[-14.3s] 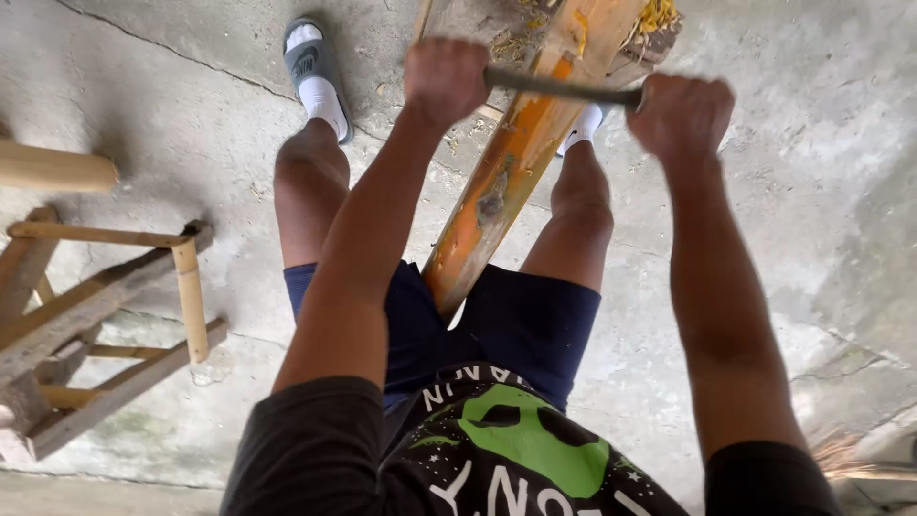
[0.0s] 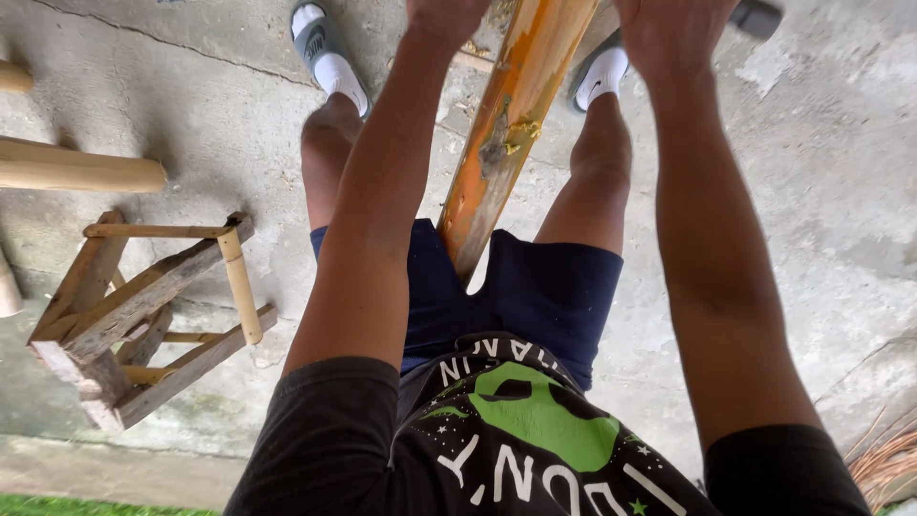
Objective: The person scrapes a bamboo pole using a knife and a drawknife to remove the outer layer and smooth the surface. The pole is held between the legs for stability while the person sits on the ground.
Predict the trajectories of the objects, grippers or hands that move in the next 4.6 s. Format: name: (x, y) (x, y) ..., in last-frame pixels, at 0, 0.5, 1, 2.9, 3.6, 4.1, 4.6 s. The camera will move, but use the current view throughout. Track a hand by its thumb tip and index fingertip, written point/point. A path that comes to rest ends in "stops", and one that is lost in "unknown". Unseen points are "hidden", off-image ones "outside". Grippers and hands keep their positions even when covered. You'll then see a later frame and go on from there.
long machete knife with dark handle: (754, 17) (635, 32) (531, 45) (679, 79) (533, 121) (534, 72) (538, 58)

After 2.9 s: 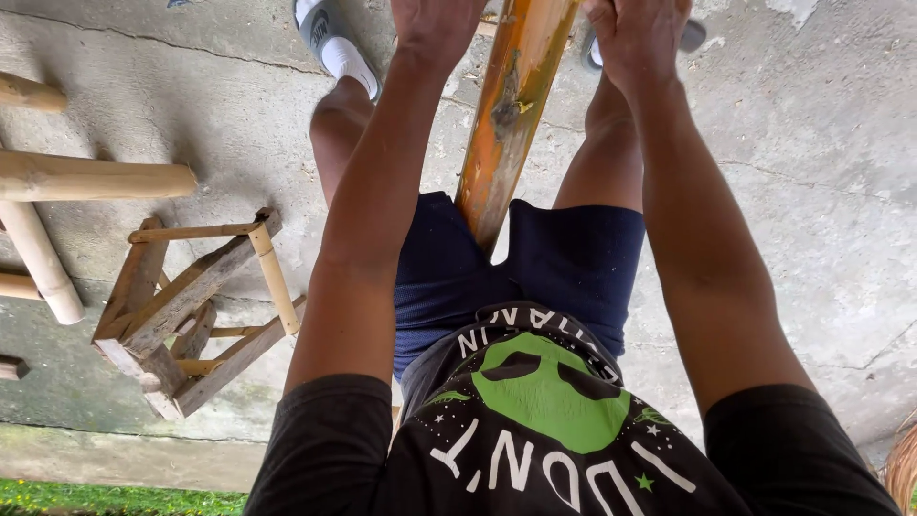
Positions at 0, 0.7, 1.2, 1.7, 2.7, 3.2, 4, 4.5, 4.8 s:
long machete knife with dark handle: (691, 33) (533, 96) (529, 43) (533, 28) hidden hidden (518, 48) (511, 57) (518, 73)
left hand: outside/(464, 5) (492, 90)/(459, 77) (485, 49)/(449, 34) (479, 23)/(452, 19) unknown

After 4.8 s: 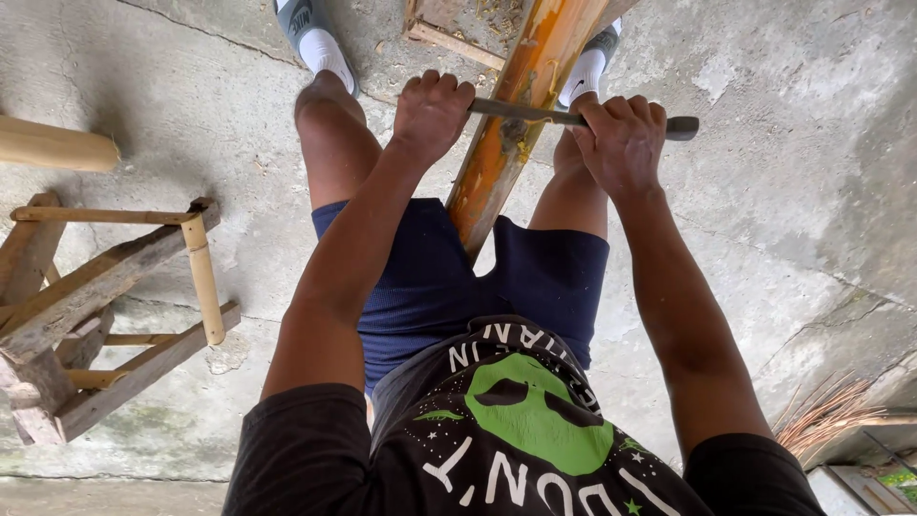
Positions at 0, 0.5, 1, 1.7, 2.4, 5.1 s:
long machete knife with dark handle: (537, 115) (634, 28) (663, 19) (593, 64) (575, 104) (616, 72)
thick orange-yellow bamboo pole: (527, 97) (527, 97) (577, 34) (582, 34) (622, 59) (622, 59)
left hand: (464, 104)/(457, 105) (512, 88)/(505, 20) (576, 92)/(545, 30) (580, 55)/(534, 20) (545, 116)/(549, 56) unknown
right hand: (572, 120)/(585, 110) (618, 96)/(638, 114) (659, 86)/(656, 106) (604, 137)/(612, 160) (596, 161)/(607, 178) (619, 124)/(621, 154)

